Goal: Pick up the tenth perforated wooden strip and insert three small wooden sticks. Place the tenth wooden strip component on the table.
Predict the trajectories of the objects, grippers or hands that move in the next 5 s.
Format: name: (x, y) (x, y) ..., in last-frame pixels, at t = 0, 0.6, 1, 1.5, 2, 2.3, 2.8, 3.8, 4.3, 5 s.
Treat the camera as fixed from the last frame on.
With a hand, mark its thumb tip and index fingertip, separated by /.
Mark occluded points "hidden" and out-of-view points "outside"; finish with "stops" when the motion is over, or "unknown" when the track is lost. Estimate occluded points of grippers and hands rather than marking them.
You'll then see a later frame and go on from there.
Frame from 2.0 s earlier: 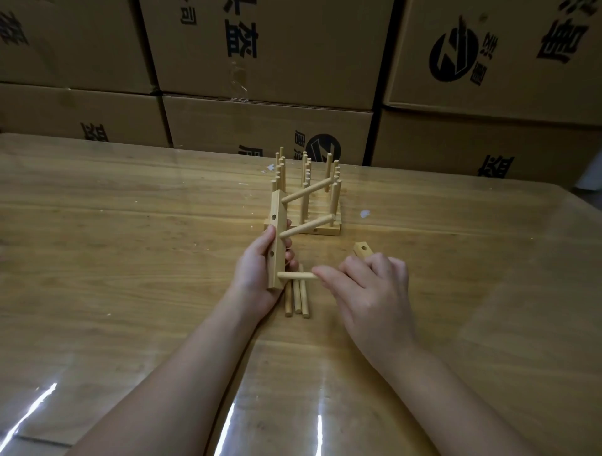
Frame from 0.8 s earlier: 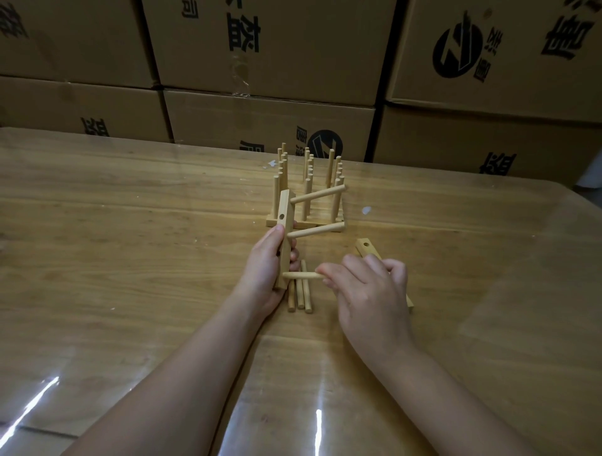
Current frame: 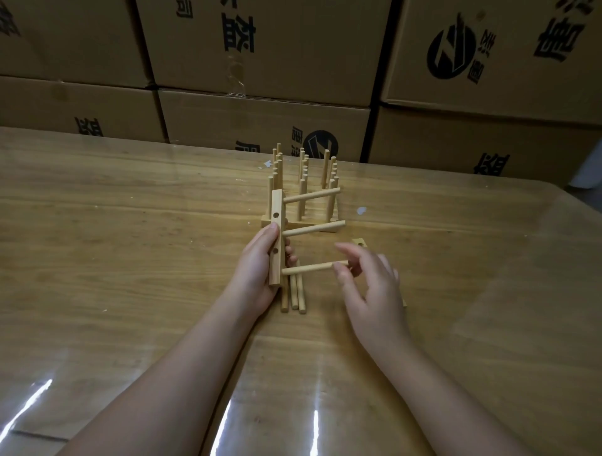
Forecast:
perforated wooden strip with pegs: (277, 237) (308, 244) (314, 258) (339, 265) (340, 264) (336, 261) (340, 261) (311, 230) (299, 232) (304, 231)
small wooden stick: (316, 267) (363, 247) (371, 244) (390, 240) (391, 239) (387, 231) (389, 230) (336, 193) (331, 205) (333, 207)
perforated wooden strip: (361, 244) (361, 244) (361, 244) (361, 244) (361, 244) (361, 244) (361, 244) (361, 244) (361, 244) (393, 256)
left hand: (278, 223)/(292, 225) (308, 240)/(306, 234) (321, 256)/(311, 244) (316, 250)/(320, 247) (319, 252)/(320, 249) (313, 247)/(316, 245) (316, 246)/(319, 237) (275, 237)/(265, 229) (270, 230)/(260, 219) (287, 225)/(265, 229)
right hand: (333, 263)/(329, 244) (361, 245)/(349, 238) (364, 247)/(353, 240) (381, 245)/(368, 240) (385, 244)/(372, 241) (381, 242)/(365, 242) (383, 242)/(370, 243) (368, 242)/(361, 239) (353, 247)/(349, 251) (364, 266)/(366, 240)

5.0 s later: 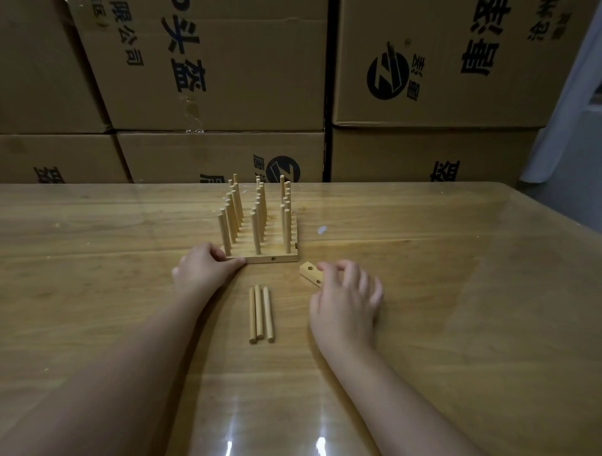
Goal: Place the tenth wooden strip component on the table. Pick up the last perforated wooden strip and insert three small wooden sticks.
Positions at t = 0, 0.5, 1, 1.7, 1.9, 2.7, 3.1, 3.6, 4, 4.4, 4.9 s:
perforated wooden strip with pegs: (261, 259) (245, 261) stops
perforated wooden strip: (320, 278) (310, 275) (302, 266) (232, 273) (230, 273) (249, 283) (245, 278) (258, 286) stops
small wooden stick: (268, 313) (268, 313) (268, 313) (268, 313) (268, 313) (302, 306) (317, 264) (304, 269) (334, 268) (327, 266) (314, 273)
left hand: (245, 254)/(224, 260) (233, 268)/(230, 268) (262, 273)/(267, 266) (236, 256)/(256, 271) (232, 255)/(252, 266) (253, 265)/(271, 279) (246, 263)/(263, 274) (263, 270)/(277, 272) (263, 272)/(278, 275) stops
right hand: (318, 287)/(318, 260) (321, 281)/(319, 250) (306, 273)/(316, 270) (271, 301)/(259, 287) (243, 349)/(247, 294) (301, 300)/(298, 286) (325, 269)/(319, 269) (309, 274)/(305, 271) (326, 263)/(329, 261) (321, 263)/(323, 259) (308, 275)/(307, 268)

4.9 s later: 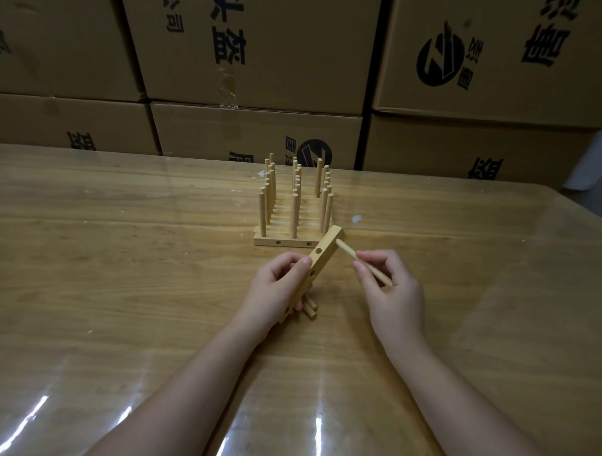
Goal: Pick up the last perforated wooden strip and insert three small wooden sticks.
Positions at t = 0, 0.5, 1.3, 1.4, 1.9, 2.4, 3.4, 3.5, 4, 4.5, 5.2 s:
perforated wooden strip: (311, 270) (316, 272) (303, 265) (303, 264) (303, 266) (275, 254) (293, 254) (300, 257) (325, 274) (327, 276) (327, 282)
small wooden stick: (364, 262) (369, 266) (355, 242) (355, 243) (354, 246) (290, 197) (291, 194) (304, 194) (333, 211) (332, 211) (344, 224)
small wooden stick: (311, 302) (311, 302) (311, 302) (311, 302) (311, 302) (311, 302) (365, 255) (373, 252) (360, 259) (363, 261) (363, 267)
left hand: (309, 257)/(320, 263) (314, 261)/(323, 266) (297, 251)/(307, 260) (297, 250)/(308, 258) (299, 251)/(308, 257) (268, 241)/(284, 245) (282, 245)/(302, 251) (291, 249)/(309, 251) (318, 269)/(328, 267) (320, 270)/(328, 263) (320, 279)/(327, 273)
right hand: (354, 264)/(355, 256) (354, 262)/(355, 258) (379, 248)/(373, 252) (379, 249)/(369, 255) (378, 252)/(363, 268) (305, 309)/(296, 298) (364, 262)/(358, 254) (368, 253)/(364, 251) (361, 257)/(351, 253) (360, 257)/(352, 257) (352, 259)/(348, 264)

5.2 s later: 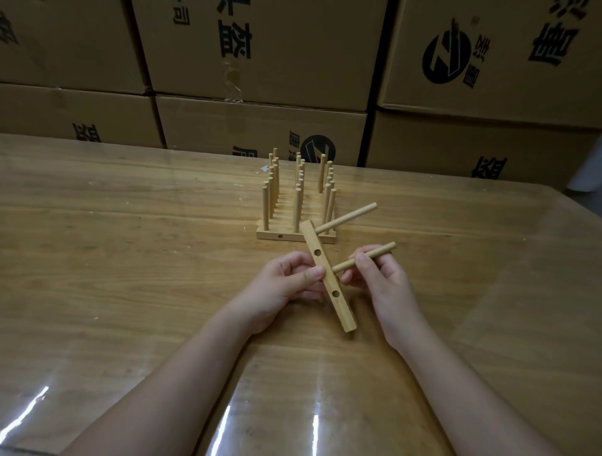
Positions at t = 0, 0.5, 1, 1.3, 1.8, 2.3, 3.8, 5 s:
perforated wooden strip: (328, 275) (324, 267) (291, 238) (292, 237) (292, 239) (302, 247) (303, 259) (320, 289)
small wooden stick: (346, 218) (329, 206) (266, 185) (266, 185) (268, 188) (283, 190) (295, 210) (284, 247)
small wooden stick: (364, 258) (355, 243) (297, 196) (297, 196) (299, 201) (318, 214) (325, 238) (324, 254)
small wooden stick: (307, 296) (307, 296) (301, 284) (306, 292) (366, 226) (364, 248) (354, 262) (362, 250)
left hand: (322, 272)/(329, 267) (316, 265)/(326, 261) (281, 236)/(286, 235) (282, 235)/(289, 234) (283, 238)/(290, 233) (296, 245)/(307, 236) (299, 255)/(311, 255) (300, 247)/(295, 238)
right hand: (354, 254)/(349, 258) (374, 238)/(356, 248) (309, 297)/(303, 297) (320, 292)/(321, 287) (367, 251)/(362, 248) (354, 252)/(344, 249) (338, 271)/(341, 268) (355, 266)/(349, 261)

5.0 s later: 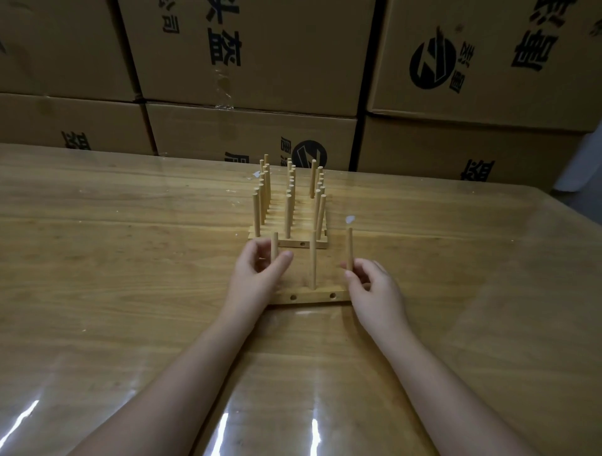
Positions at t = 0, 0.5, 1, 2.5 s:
perforated wooden strip: (311, 295) (309, 298) (309, 299) (288, 248)
small wooden stick: (275, 254) (273, 261) hidden (256, 219)
small wooden stick: (313, 260) (309, 265) (311, 269) (288, 223)
small wooden stick: (350, 257) (348, 262) (350, 264) (319, 225)
left hand: (291, 254)/(285, 244) (273, 234)/(282, 259) (270, 245)/(277, 268) (266, 247)/(243, 232)
right hand: (346, 271)/(340, 266) (343, 273)/(338, 271) (345, 277)/(340, 275) (358, 254)/(353, 257)

